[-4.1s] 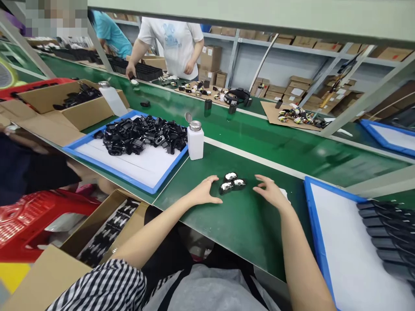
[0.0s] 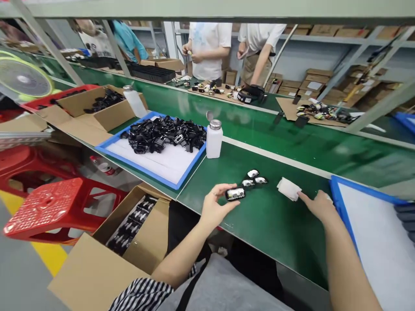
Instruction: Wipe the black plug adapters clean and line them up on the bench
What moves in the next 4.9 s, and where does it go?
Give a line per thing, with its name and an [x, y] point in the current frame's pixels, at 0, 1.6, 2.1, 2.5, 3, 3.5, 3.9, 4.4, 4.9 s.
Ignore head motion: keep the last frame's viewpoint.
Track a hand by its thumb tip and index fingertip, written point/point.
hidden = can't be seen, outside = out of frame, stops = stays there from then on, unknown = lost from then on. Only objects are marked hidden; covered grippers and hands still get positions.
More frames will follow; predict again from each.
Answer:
white wiping cloth: [289, 189] [244, 214] [268, 215] [284, 216] [302, 217] stops
black adapter body: [235, 194] [235, 209] [241, 209] [239, 210] [240, 204] [236, 209] [237, 208] stops
black two-pin plug cap: hidden hidden hidden hidden [229, 195] [237, 206] stops
left hand: [240, 202]/[234, 189] [241, 221]/[237, 195] [237, 219]/[235, 192] [167, 148]/[165, 145] [227, 194]/[227, 181] [233, 217]/[233, 197] [236, 213]/[238, 200] [235, 216]/[234, 209] [234, 212]/[233, 206]

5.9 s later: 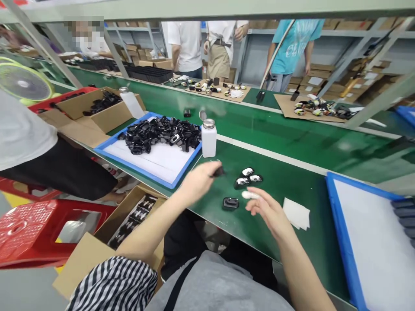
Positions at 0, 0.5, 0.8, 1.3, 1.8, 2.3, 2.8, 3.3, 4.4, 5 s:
black adapter body: [242, 182] [242, 182] [238, 188] [237, 188] [234, 189] [241, 187] [242, 189] stops
black two-pin plug cap: [219, 172] [263, 183] [247, 188] [241, 188] [237, 188] [243, 185] [243, 188] stops
black two-pin plug cap: hidden hidden hidden hidden hidden hidden hidden hidden [242, 160] [265, 158]
left hand: [211, 174]/[216, 163] [245, 188]/[240, 180] [239, 198]/[242, 183] [241, 194]/[243, 186] [240, 196]/[243, 187] [241, 193]/[244, 183] [240, 195]/[243, 184] [240, 194]/[238, 189] [236, 170]/[238, 170] [244, 174]/[245, 163]
right hand: [256, 196]/[247, 189] [259, 183]/[257, 179] [246, 189]/[244, 183] [242, 190]/[239, 183] [240, 192]/[237, 184] [243, 190]/[242, 182] [244, 193]/[242, 186] [245, 194]/[244, 192] [255, 174]/[251, 165] [265, 159]/[265, 158]

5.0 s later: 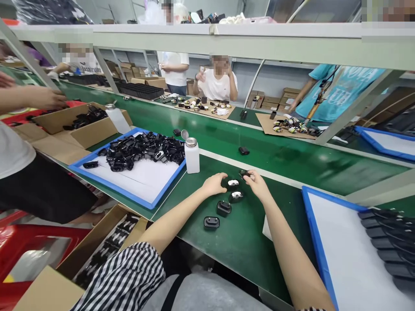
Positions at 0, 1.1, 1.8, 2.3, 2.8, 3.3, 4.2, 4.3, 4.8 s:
black adapter body: [244, 150] [244, 150] [244, 150] [284, 161] [281, 170] [248, 216] [247, 226] stops
black two-pin plug cap: [245, 174] [233, 182] [235, 181] [232, 180] [227, 181] stops
black two-pin plug cap: hidden hidden hidden hidden hidden hidden [148, 158] [147, 158] [217, 217]
left hand: [226, 190]/[228, 179] [230, 186]/[232, 178] [233, 186]/[230, 182] [232, 186]/[234, 178] [161, 163]/[160, 158] [165, 162]/[163, 156] [152, 159]/[151, 155] [151, 159]/[149, 154] [213, 212]/[216, 203]
right hand: [244, 175]/[245, 174] [236, 182]/[233, 180] [235, 187]/[234, 184] [276, 159]/[286, 157] [274, 174]/[281, 171] [238, 216]/[250, 208] [265, 233]/[266, 219] [256, 235]/[259, 216] [244, 231]/[248, 216]

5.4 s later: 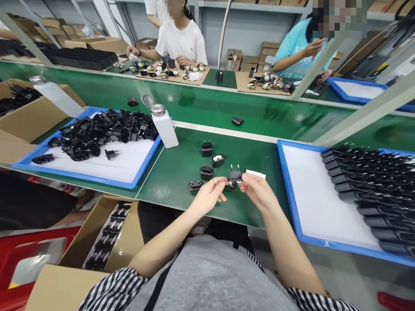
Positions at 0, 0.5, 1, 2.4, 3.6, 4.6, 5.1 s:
black adapter body: [207, 150] [207, 150] [207, 150] [207, 150] [206, 150] [204, 171] [310, 168]
black adapter body: [207, 174] [207, 174] [207, 174] [207, 174] [207, 179] [207, 189] [301, 197]
black adapter body: [196, 187] [196, 187] [196, 187] [196, 187] [206, 189] [207, 199] [302, 211]
black adapter body: [231, 185] [229, 184] [227, 184] [236, 184] [205, 170] [204, 179] [306, 182]
black two-pin plug cap: [196, 185] [196, 185] [196, 185] [196, 185] [205, 187] [206, 197] [305, 210]
black two-pin plug cap: [207, 170] [207, 170] [207, 170] [207, 170] [206, 177] [206, 187] [303, 195]
black two-pin plug cap: [207, 147] [207, 147] [207, 147] [207, 147] [206, 147] [203, 169] [312, 166]
black two-pin plug cap: [235, 176] [226, 179] [234, 178] [237, 183] [205, 168] [205, 177] [307, 180]
left hand: [225, 181]/[227, 178] [229, 189]/[225, 174] [230, 190]/[227, 177] [228, 188]/[232, 189] [207, 199]/[193, 161] [207, 207]/[196, 162] unknown
right hand: [240, 175]/[238, 179] [238, 180]/[237, 178] [234, 181]/[231, 175] [234, 190]/[230, 187] [209, 151]/[206, 145] [217, 170]/[211, 163] [339, 190]/[318, 161]

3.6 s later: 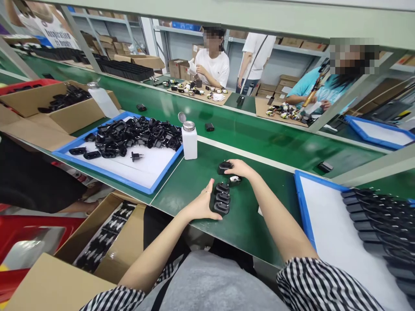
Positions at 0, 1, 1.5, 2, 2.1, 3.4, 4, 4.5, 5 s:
black adapter body: [224, 168] [221, 189] [346, 213] outside outside hidden hidden hidden hidden
black adapter body: [222, 198] [221, 208] [329, 241] [412, 294] outside hidden hidden hidden hidden
black adapter body: [221, 208] [221, 219] [331, 259] [414, 309] outside hidden hidden hidden hidden
black adapter body: [222, 188] [221, 198] [336, 226] outside outside hidden hidden hidden hidden
black adapter body: [209, 127] [209, 127] [209, 127] [209, 127] [209, 127] [269, 143] [180, 205] [183, 201] [229, 187]
black adapter body: [141, 108] [141, 108] [141, 108] [141, 108] [141, 108] [141, 108] [141, 108] [191, 98] [244, 191]
black two-pin plug cap: [221, 206] [221, 218] [331, 257] [414, 306] outside hidden hidden hidden hidden
black two-pin plug cap: [222, 196] [221, 206] [330, 239] outside outside hidden hidden hidden hidden
black two-pin plug cap: [225, 165] [221, 187] [347, 211] outside outside hidden hidden hidden hidden
black two-pin plug cap: [222, 187] [221, 196] [337, 224] outside outside hidden hidden hidden hidden
left hand: [221, 219]/[211, 177] [220, 228]/[215, 179] unknown
right hand: [227, 170]/[225, 164] [235, 191]/[228, 182] [378, 245]/[349, 206] outside outside [267, 145]/[276, 141] [207, 120]/[212, 118] [204, 123]/[209, 117] [225, 197]/[241, 172]

